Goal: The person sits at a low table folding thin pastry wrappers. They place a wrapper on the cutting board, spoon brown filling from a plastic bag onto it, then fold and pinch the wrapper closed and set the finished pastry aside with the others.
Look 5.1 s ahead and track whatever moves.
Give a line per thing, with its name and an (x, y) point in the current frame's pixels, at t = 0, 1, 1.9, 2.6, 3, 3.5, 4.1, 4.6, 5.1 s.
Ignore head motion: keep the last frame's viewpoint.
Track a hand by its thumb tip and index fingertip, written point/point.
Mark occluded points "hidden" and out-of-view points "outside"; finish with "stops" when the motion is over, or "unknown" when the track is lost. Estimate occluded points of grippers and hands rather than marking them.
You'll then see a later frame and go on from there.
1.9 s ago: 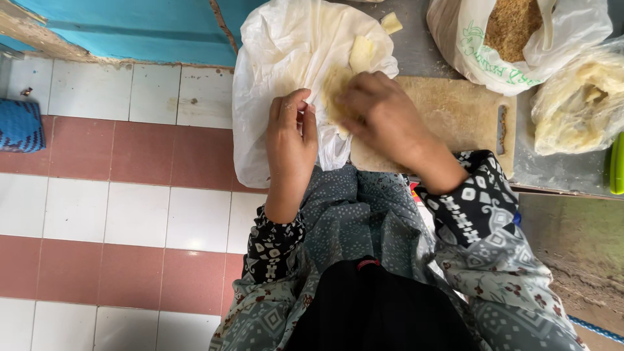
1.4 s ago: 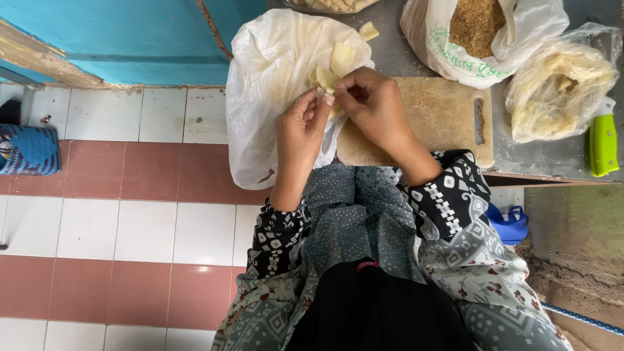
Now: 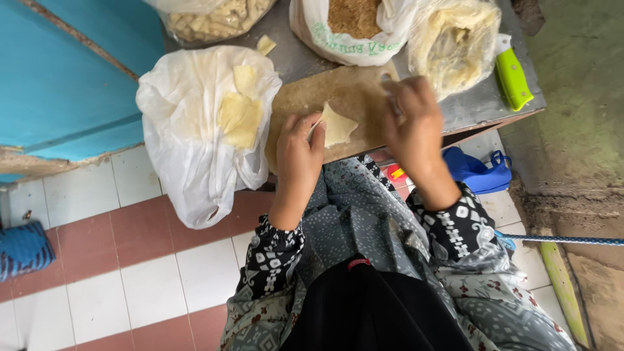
thin pale pastry wrapper: (336, 126) (330, 130) stops
white plastic spoon: (371, 5) (371, 5) (371, 5) (371, 5) (371, 5) (371, 5) (358, 6) (349, 7) (346, 7)
left hand: (321, 124)/(319, 113) (316, 132)/(295, 102) (304, 134)/(298, 140) (305, 135)/(296, 138) (306, 135)/(297, 137) (310, 138)/(301, 139) (309, 138)/(302, 131) stops
right hand: (392, 106)/(389, 87) (365, 118)/(339, 111) (378, 109)/(363, 92) (471, 73)/(443, 63) (365, 120)/(336, 112) (379, 80)/(372, 67) outside outside outside

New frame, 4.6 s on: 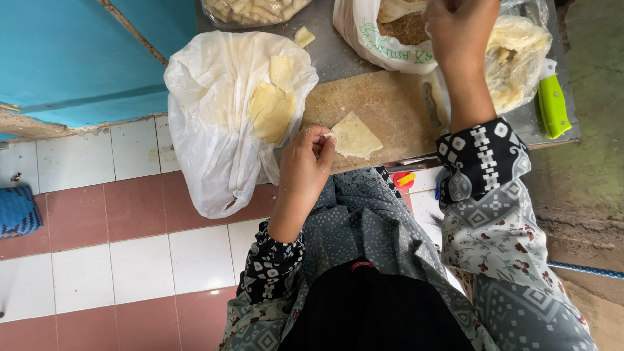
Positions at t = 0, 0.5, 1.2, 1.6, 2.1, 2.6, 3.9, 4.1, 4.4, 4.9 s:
white plastic spoon: (400, 10) (396, 10) (387, 118) (369, 141) (388, 116) hidden hidden hidden hidden hidden
left hand: (333, 139)/(327, 133) (333, 138)/(328, 134) (332, 139)/(327, 135) (335, 140)/(331, 135) (343, 140)/(341, 134) (343, 143)/(341, 133) (345, 147)/(347, 137) (344, 148)/(346, 140) (348, 158)/(345, 148) (350, 142)/(344, 136)
right hand: outside/(433, 5) outside (432, 112)/(426, 110) (406, 155)/(402, 150) (424, 130)/(419, 130) (456, 42)/(467, 19) (364, 147)/(361, 135) (368, 159)/(361, 145) (363, 155)/(363, 145) (360, 150)/(362, 139)

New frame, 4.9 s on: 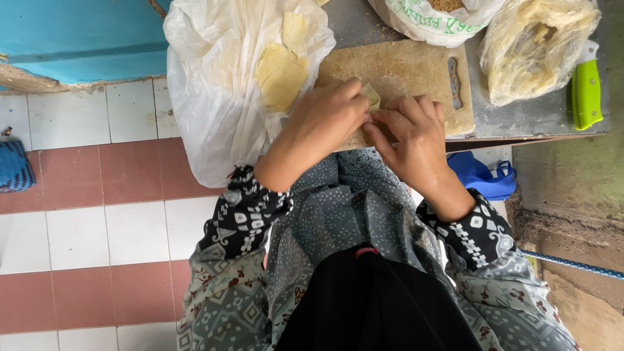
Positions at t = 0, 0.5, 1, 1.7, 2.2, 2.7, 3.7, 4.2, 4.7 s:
thin pale pastry wrapper: (371, 101) (366, 102) (366, 99) (367, 95) (361, 98) (363, 92) (366, 82) hidden hidden
left hand: (362, 118)/(356, 110) (362, 114)/(355, 110) (360, 104)/(348, 105) (361, 111)/(359, 104) (350, 95)/(348, 75) (358, 113)/(369, 77) (279, 104)/(237, 54) (239, 112)/(179, 81) (256, 109)/(246, 97)
right hand: (373, 127)/(376, 115) (373, 122)/(374, 112) (375, 111)/(381, 105) (371, 117)/(375, 99) (369, 109)/(377, 94) (370, 113)/(376, 91) (383, 101)/(387, 45) outside unknown

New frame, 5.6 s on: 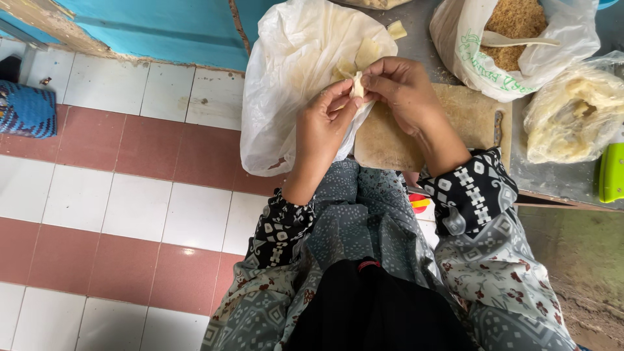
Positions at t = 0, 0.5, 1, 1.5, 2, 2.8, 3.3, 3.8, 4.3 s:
thin pale pastry wrapper: (356, 84) (345, 85) (404, 52) (387, 115) (396, 131) (397, 142) (422, 141) (430, 132) (422, 136)
thin pale pastry wrapper: hidden hidden hidden hidden hidden hidden (378, 131) (335, 70) (354, 72)
left hand: (358, 98)/(353, 81) (341, 95)/(338, 92) (323, 98)/(323, 87) (370, 111)/(380, 108) (390, 141)/(394, 127) (405, 160)/(405, 152) (340, 123)/(347, 120) (340, 85)/(325, 61) (354, 89)/(349, 78)
right hand: (367, 79)/(362, 78) (357, 95)/(353, 72) (430, 42)/(424, 34) (411, 148)/(397, 137) (406, 143)/(416, 131) (417, 162)/(422, 152) (470, 141)/(462, 136) (407, 153)/(413, 138) (579, 130)/(574, 109)

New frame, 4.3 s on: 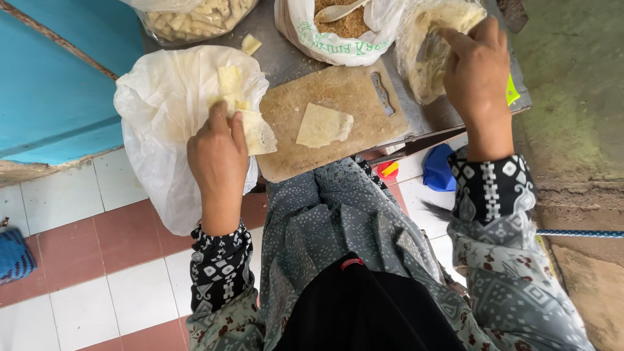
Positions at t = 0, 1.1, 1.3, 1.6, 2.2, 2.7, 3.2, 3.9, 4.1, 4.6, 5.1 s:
white plastic spoon: (340, 11) (340, 11) (340, 11) (340, 11) (340, 11) (340, 11) (340, 11) (334, 10) outside (343, 2) (339, 108)
thin pale pastry wrapper: (228, 100) (224, 113) stops
left hand: (237, 115)/(226, 109) (312, 137)/(299, 126) (313, 135)/(302, 125) (316, 128)/(308, 123) (308, 131)/(289, 114) (310, 135)/(299, 131) (306, 131)/(299, 134) (302, 138)/(297, 133) (301, 137)/(296, 132) (300, 136)/(295, 133) (301, 141)/(292, 129)
right hand: (459, 53)/(445, 36) (446, 55)/(432, 50) (447, 65)/(430, 63) (476, 52)/(450, 46) (342, 113)/(317, 107) (339, 130)/(317, 98) (366, 83)/(349, 70) (362, 2)/(360, 2) outside outside (379, 91)/(374, 90)

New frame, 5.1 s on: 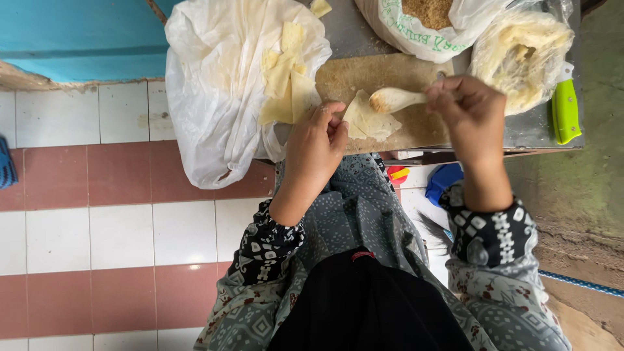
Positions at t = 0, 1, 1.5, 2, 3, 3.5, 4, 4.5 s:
white plastic spoon: (399, 98) (421, 58) hidden hidden hidden hidden hidden hidden
left hand: (344, 123)/(340, 108) (356, 120)/(351, 80) (360, 122)/(356, 101) (361, 123)/(355, 118) (361, 124)/(362, 112) (354, 137)/(360, 124) (359, 133)/(356, 127) (363, 117)/(357, 112)
right hand: (439, 92)/(434, 90) (456, 83)/(453, 80) (465, 26)/(475, 4) (390, 117)/(408, 59) (373, 119)/(393, 59) (383, 138)/(383, 112) (380, 122)/(406, 70) (370, 120)/(388, 65)

